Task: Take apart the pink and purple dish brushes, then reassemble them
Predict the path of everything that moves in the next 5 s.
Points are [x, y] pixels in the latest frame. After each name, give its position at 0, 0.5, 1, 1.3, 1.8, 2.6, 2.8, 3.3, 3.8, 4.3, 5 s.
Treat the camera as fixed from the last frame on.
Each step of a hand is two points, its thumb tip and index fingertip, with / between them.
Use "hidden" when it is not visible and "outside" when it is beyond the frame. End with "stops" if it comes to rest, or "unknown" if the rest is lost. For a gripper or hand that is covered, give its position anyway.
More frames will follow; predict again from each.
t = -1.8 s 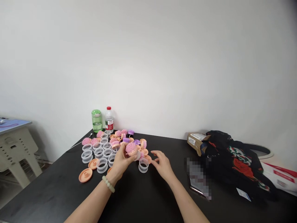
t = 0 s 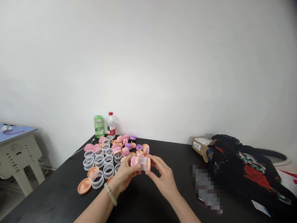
pink dish brush with clear body: [138, 163] [138, 165] [137, 168] [140, 169] [144, 171] [140, 165] [140, 168] [142, 168] [144, 163] [143, 165] [170, 156]
peach brush lid: [148, 164] [146, 167] [146, 171] [149, 170] [154, 172] [148, 165] [148, 168] [151, 169] [153, 164] [152, 166] [170, 161]
left hand: [142, 165]/[139, 157] [140, 160]/[138, 160] [139, 157]/[142, 169] [143, 162]/[143, 164] [150, 181]/[146, 166] [145, 163]/[141, 163] [142, 159]/[144, 169] [150, 178]/[143, 163] [146, 167]/[144, 159] [145, 168]/[141, 159] [148, 173]/[145, 158]
right hand: [147, 170]/[147, 156] [147, 172]/[145, 159] [151, 173]/[141, 171] [145, 178]/[146, 163] [150, 160]/[150, 174] [147, 167]/[144, 162] [148, 172]/[144, 159] [149, 165]/[149, 172] [148, 167]/[149, 160] [145, 171]/[148, 161] [166, 158]/[168, 156]

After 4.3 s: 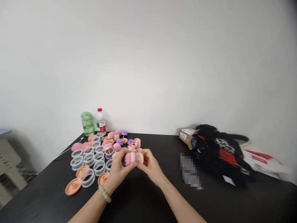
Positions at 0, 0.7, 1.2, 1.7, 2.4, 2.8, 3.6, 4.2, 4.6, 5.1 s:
pink dish brush with clear body: [133, 159] [159, 147] [168, 134] [173, 132] stops
peach brush lid: [142, 159] [159, 152] [167, 138] [173, 135] stops
pink bristle brush head: [137, 143] [137, 143] [137, 143] [137, 143] [137, 143] [144, 154] [143, 160] [144, 166] [143, 166] [147, 161]
clear plastic brush body: hidden hidden [127, 158] [127, 158] [127, 158] [127, 160] [135, 163] [136, 169] [136, 168] [138, 161]
left hand: [136, 161]/[132, 153] [139, 166]/[136, 151] [140, 175]/[145, 162] unknown
right hand: [136, 163]/[138, 154] [156, 150]/[158, 148] [166, 136]/[169, 135] [171, 135]/[174, 134] [135, 142]/[137, 140] [139, 154]/[145, 151] [138, 165]/[140, 154] [139, 180]/[139, 160] [138, 178]/[139, 160] [140, 171]/[143, 158]

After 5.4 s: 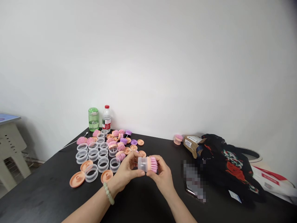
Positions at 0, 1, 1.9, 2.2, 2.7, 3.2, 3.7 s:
pink bristle brush head: [152, 164] [129, 150] [132, 156] [134, 157] [135, 158] [135, 160] [137, 160]
clear plastic brush body: [142, 164] [134, 155] [141, 159] [144, 161] [143, 161] [140, 164] [144, 164]
peach brush lid: [142, 154] [142, 154] [148, 161] [149, 162] [148, 163] [147, 167] [149, 166]
left hand: [148, 172]/[144, 161] [135, 154]/[129, 146] [139, 157]/[136, 151] [140, 159]/[139, 154] [140, 159]/[139, 155] [139, 155]/[141, 166] [142, 161]/[141, 156]
right hand: [146, 171]/[149, 162] [147, 159]/[150, 151] [148, 169]/[146, 156] [146, 167]/[147, 153] [145, 171]/[146, 154] [148, 170]/[142, 161] [142, 172]/[145, 161]

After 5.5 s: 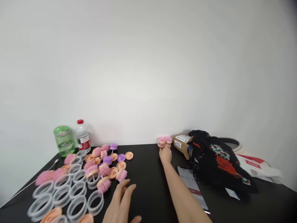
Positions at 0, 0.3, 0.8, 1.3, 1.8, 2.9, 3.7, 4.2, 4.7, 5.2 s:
pink bristle brush head: [122, 175] [122, 175] [128, 178] [144, 189] [147, 214] outside [143, 204] [143, 204] [145, 200] [145, 200]
clear plastic brush body: [96, 203] [96, 203] [107, 200] [119, 197] [130, 215] [125, 214] [129, 207] [128, 207] [131, 202] [132, 203]
left hand: [130, 212]/[135, 187] outside/[141, 211] [103, 212]/[100, 186] [118, 207]/[126, 179] outside/[136, 200] [124, 186]/[129, 217] [134, 196]/[134, 197] [134, 197]/[134, 198] [126, 191]/[131, 204] [127, 192]/[132, 203]
right hand: [160, 146]/[163, 144] [138, 160]/[138, 156] [126, 180]/[127, 171] [142, 196]/[142, 179] outside/[141, 202] outside [139, 215]/[138, 194] [139, 214]/[139, 195] [142, 209]/[141, 191] [142, 209]/[142, 191]

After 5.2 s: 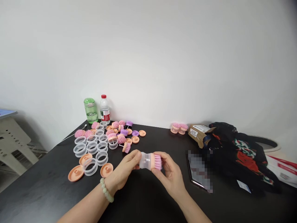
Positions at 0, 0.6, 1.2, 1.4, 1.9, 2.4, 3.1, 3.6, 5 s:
pink bristle brush head: [156, 162] [156, 163] [152, 162] [150, 162] [142, 159] [111, 136] [128, 147] [138, 156] [142, 167]
clear plastic brush body: [146, 161] [146, 161] [142, 162] [142, 166] [147, 167] [118, 139] [136, 151] [147, 160] [154, 168]
peach brush lid: [135, 140] [135, 140] [135, 140] [135, 140] [135, 140] [135, 140] [147, 154] [153, 162] [159, 169]
left hand: [143, 152]/[145, 162] [147, 161]/[146, 155] [150, 169]/[147, 156] [154, 174]/[149, 161] [150, 174]/[146, 157] [121, 137]/[113, 133] [138, 152]/[131, 141] [149, 163]/[141, 152] [155, 176]/[148, 162]
right hand: [153, 167]/[154, 156] [153, 168]/[154, 155] [150, 168]/[151, 153] [149, 169]/[152, 152] [146, 171]/[144, 157] [141, 147]/[140, 139] [149, 159]/[145, 147] [152, 169]/[151, 152] [158, 157]/[154, 177]

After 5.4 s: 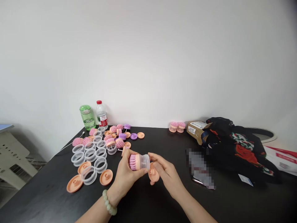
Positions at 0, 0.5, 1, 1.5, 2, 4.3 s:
pink bristle brush head: [135, 162] [142, 170] [145, 178] [133, 164] [136, 166] [164, 125]
clear plastic brush body: [144, 162] [151, 173] [154, 178] [142, 163] [145, 167] [164, 128]
peach brush lid: [154, 173] [157, 175] [160, 179] [149, 164] [151, 168] [163, 130]
left hand: [148, 168]/[138, 158] [155, 180]/[144, 166] [158, 188]/[154, 171] [150, 171]/[144, 160] [152, 177]/[146, 163] [141, 179]/[152, 162]
right hand: [154, 159]/[148, 155] [152, 161]/[152, 159] [155, 156]/[148, 163] [148, 175]/[147, 152] [149, 162]/[143, 167] [165, 127]/[168, 125]

